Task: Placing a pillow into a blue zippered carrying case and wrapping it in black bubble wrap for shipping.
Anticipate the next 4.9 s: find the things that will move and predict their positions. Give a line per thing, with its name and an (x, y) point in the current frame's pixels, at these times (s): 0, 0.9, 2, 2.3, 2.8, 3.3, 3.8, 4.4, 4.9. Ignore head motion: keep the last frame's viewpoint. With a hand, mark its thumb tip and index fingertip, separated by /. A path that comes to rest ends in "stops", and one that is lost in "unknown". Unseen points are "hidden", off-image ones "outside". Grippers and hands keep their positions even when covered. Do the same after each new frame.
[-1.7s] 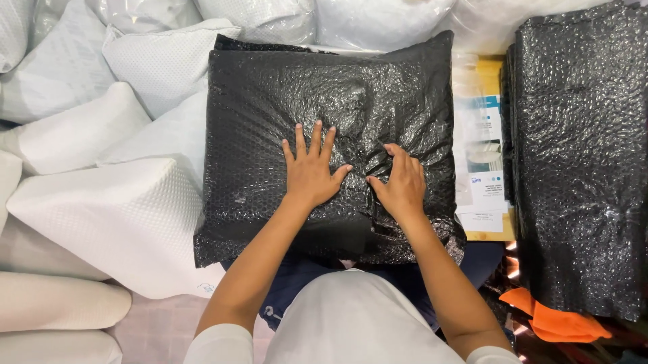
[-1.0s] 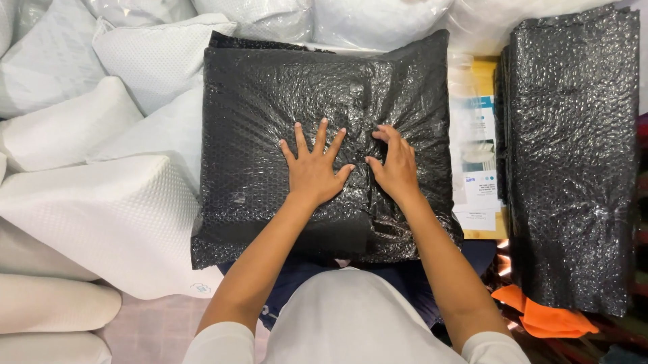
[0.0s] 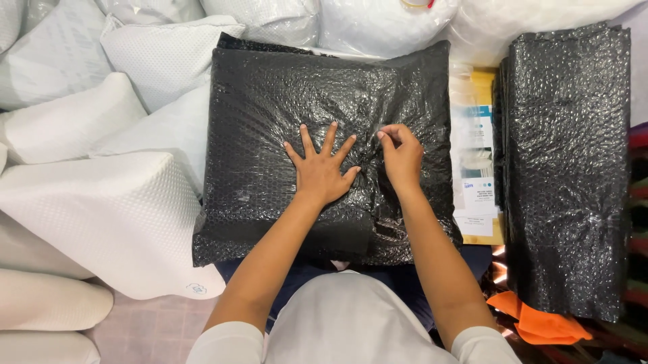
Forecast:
right hand: (379, 135)/(382, 133) (370, 129)/(372, 127) (366, 121)/(370, 119) (366, 124)/(370, 123) (365, 126)/(371, 127) (365, 126)/(382, 121) (365, 134)/(372, 116) (355, 148)/(363, 121) (354, 145)/(368, 107)

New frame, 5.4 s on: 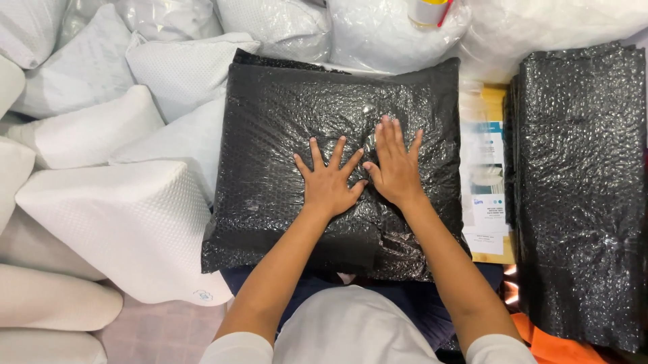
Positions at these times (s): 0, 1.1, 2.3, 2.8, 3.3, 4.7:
black bubble-wrapped pillow package: (337, 168) (337, 169) (344, 187) (343, 181) (340, 183) (348, 177)
left hand: (361, 184)/(359, 153) (354, 175)/(325, 131) (319, 269)/(332, 257) (316, 280)/(331, 262) (324, 279)/(330, 272) (354, 290)/(356, 258)
right hand: (361, 164)/(375, 130) (380, 212)/(384, 187) (365, 285)/(363, 270) (366, 273)/(366, 274) (366, 281)/(366, 282) (364, 275)/(366, 277)

